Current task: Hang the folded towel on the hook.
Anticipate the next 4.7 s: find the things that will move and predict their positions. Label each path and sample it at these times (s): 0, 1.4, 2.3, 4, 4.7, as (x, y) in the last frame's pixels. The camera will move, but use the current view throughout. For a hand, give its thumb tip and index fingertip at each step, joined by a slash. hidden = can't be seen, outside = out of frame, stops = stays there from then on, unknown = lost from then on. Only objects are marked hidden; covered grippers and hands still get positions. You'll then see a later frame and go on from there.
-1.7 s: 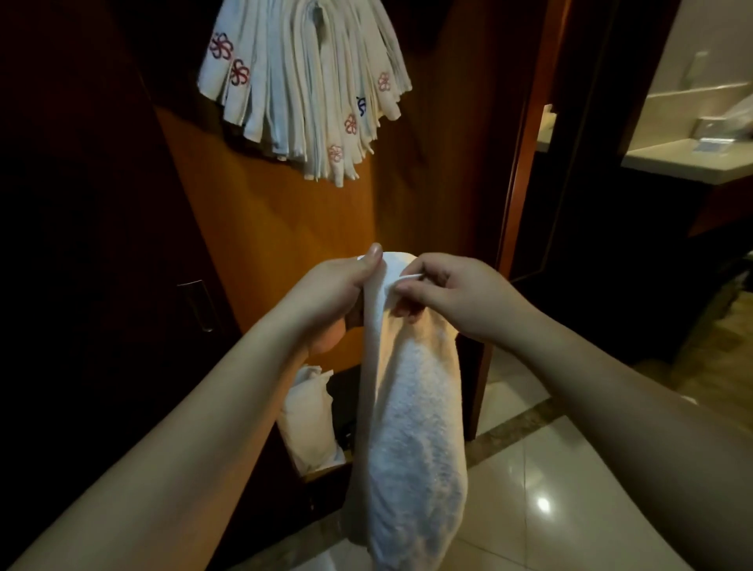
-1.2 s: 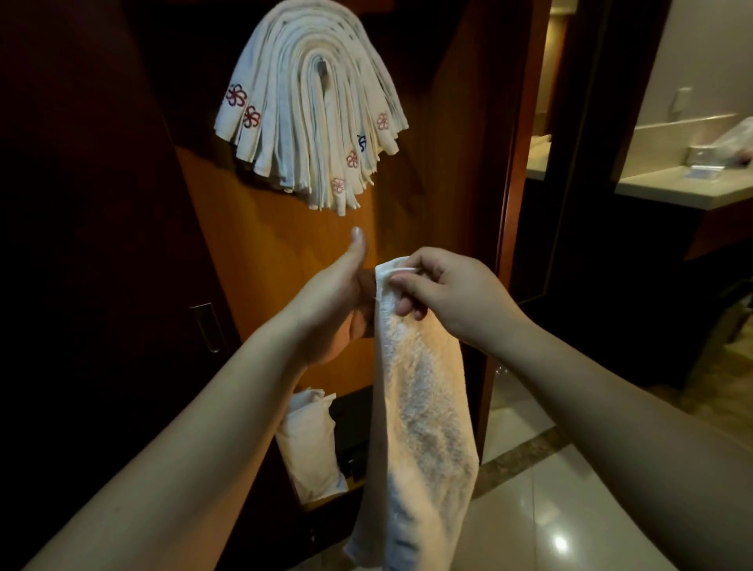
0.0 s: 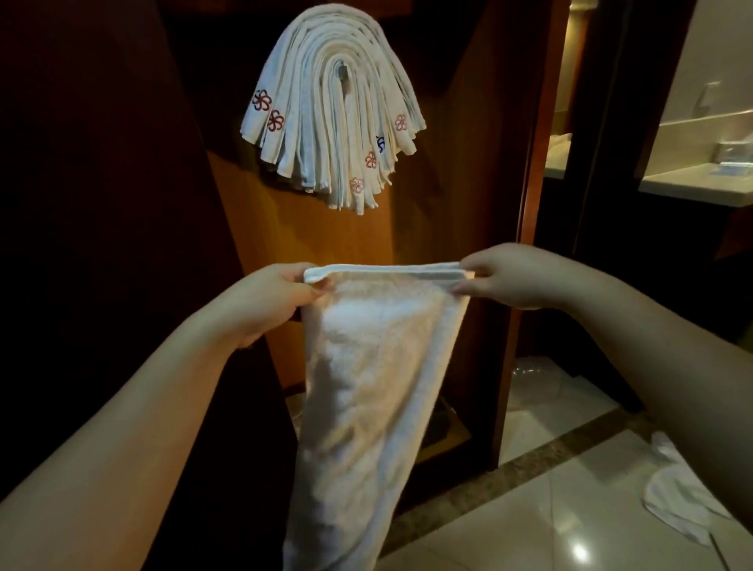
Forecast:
plain white towel: (365, 412) (385, 411) (399, 471) (409, 441) (410, 383)
left hand: (331, 282)/(345, 286) (317, 272)/(338, 270) (349, 404)/(362, 398) (396, 365)/(381, 342) (394, 298)/(397, 300)
right hand: (445, 289)/(449, 284) (452, 274)/(420, 281) (424, 399)/(413, 407) (407, 369)/(399, 343) (448, 325)/(406, 320)

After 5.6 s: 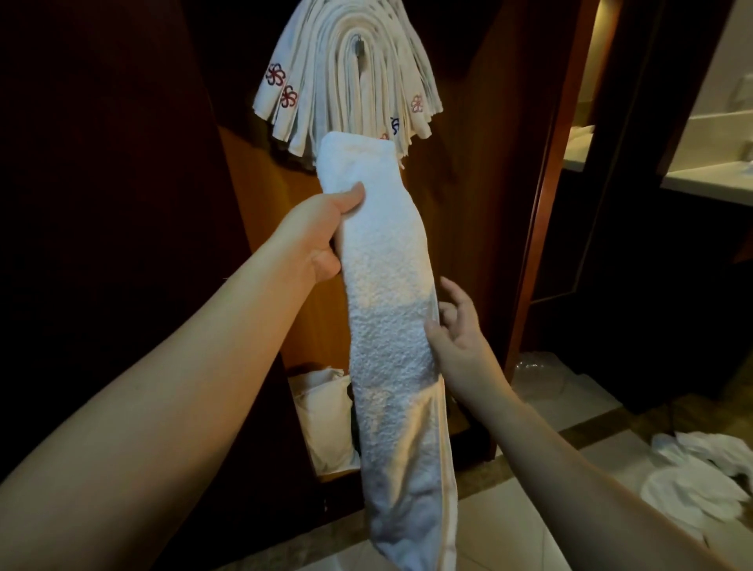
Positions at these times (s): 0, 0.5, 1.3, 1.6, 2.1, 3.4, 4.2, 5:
plain white towel: (394, 341) (401, 325) (401, 346) (399, 367) (425, 284) (447, 208) (465, 182) (456, 206)
left hand: (370, 196)/(369, 201) (375, 178)/(373, 185) (390, 199)/(376, 206) (399, 220)/(390, 231) (368, 258)/(387, 285) (369, 308)/(372, 300) (353, 312)/(355, 310) (310, 307)/(313, 286)
right hand: (421, 315)/(438, 279) (435, 299)/(434, 298) (413, 363)/(393, 358) (404, 377)/(391, 381) (446, 244)/(408, 269) (426, 204)/(428, 233) (477, 162)/(453, 189) (533, 184)/(522, 183)

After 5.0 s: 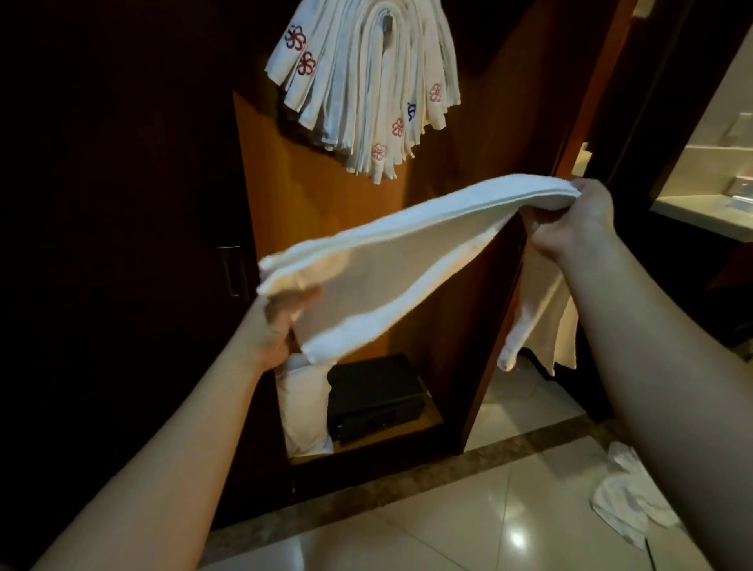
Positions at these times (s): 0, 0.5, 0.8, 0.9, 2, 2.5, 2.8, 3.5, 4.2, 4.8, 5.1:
plain white towel: (482, 200) (475, 233) (478, 248) (477, 250) (457, 231) (450, 180) (454, 189) (401, 88) outside outside outside
left hand: (321, 288)/(324, 266) (290, 293)/(287, 280) (279, 298)/(287, 284) (271, 296)/(277, 290) (367, 407)/(356, 402) (394, 255)/(437, 260) (377, 195)/(405, 208) (327, 78)/(331, 85) outside outside outside
right hand: (559, 188)/(547, 185) (550, 219)/(542, 215) (549, 232)/(535, 223) (546, 236)/(527, 228) (506, 223)/(477, 220) (469, 164)/(446, 183) (491, 175)/(469, 192) (477, 77)/(471, 108) outside outside outside

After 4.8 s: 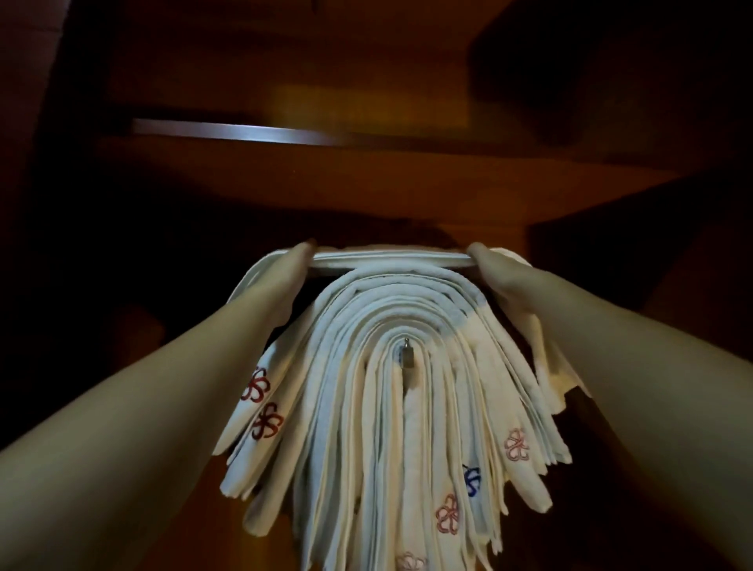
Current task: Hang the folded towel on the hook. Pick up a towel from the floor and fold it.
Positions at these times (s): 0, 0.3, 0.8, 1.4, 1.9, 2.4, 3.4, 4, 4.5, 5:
left hand: (312, 240)/(333, 265) (316, 260)/(331, 292) unknown
right hand: (465, 246)/(454, 270) (483, 271)/(463, 298) unknown

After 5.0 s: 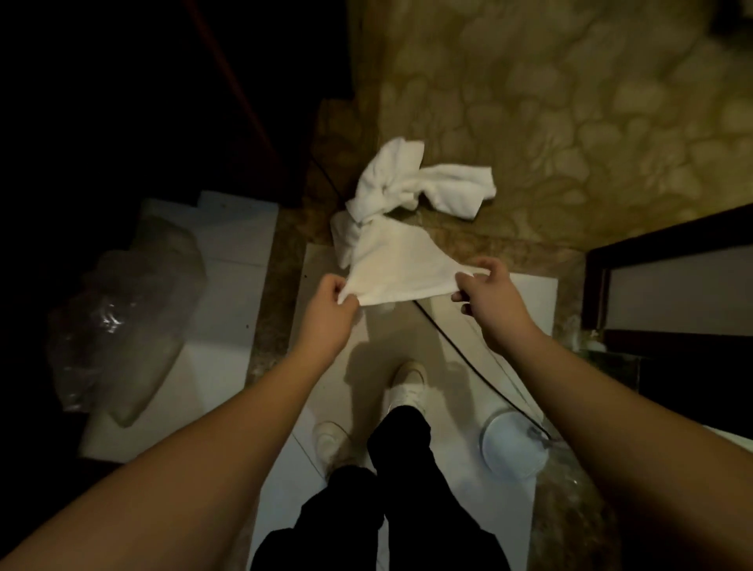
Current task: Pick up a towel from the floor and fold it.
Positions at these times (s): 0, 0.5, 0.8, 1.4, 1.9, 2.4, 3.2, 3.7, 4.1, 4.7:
white towel with red flower: (394, 259) (306, 419) outside hidden hidden hidden hidden hidden hidden hidden

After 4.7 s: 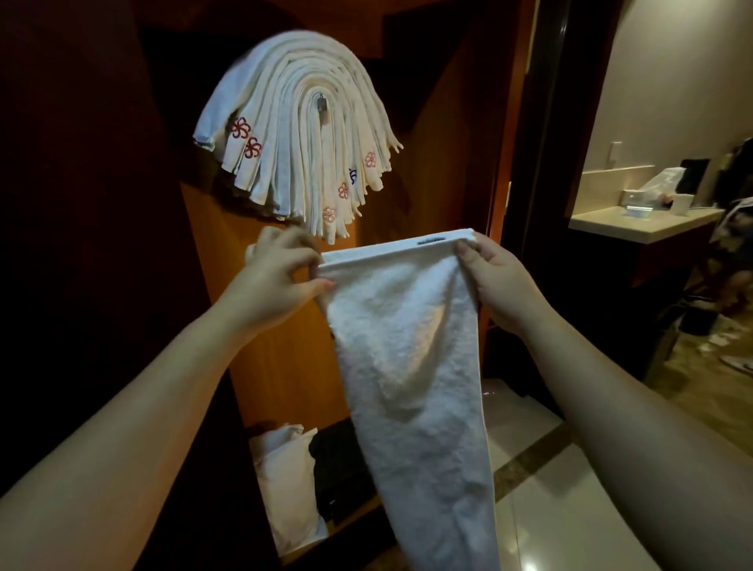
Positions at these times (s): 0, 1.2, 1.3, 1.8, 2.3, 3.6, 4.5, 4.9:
white towel with red flower: (418, 412) (390, 437) (388, 451) (370, 462) (392, 507) (382, 557) (350, 447) (343, 434)
left hand: (334, 280)/(321, 282) (328, 281)/(339, 276) (336, 296)/(348, 294) (343, 365)/(350, 374) (357, 434)/(374, 444) (368, 411)/(396, 450) (340, 320)/(361, 322) (328, 288)/(345, 290)
right hand: (452, 235)/(435, 241) (442, 261)/(421, 265) (440, 290)/(416, 296) (434, 356)/(416, 354) (406, 422)/(390, 429) (375, 456)/(366, 423) (378, 402)/(362, 395) (360, 386)/(358, 371)

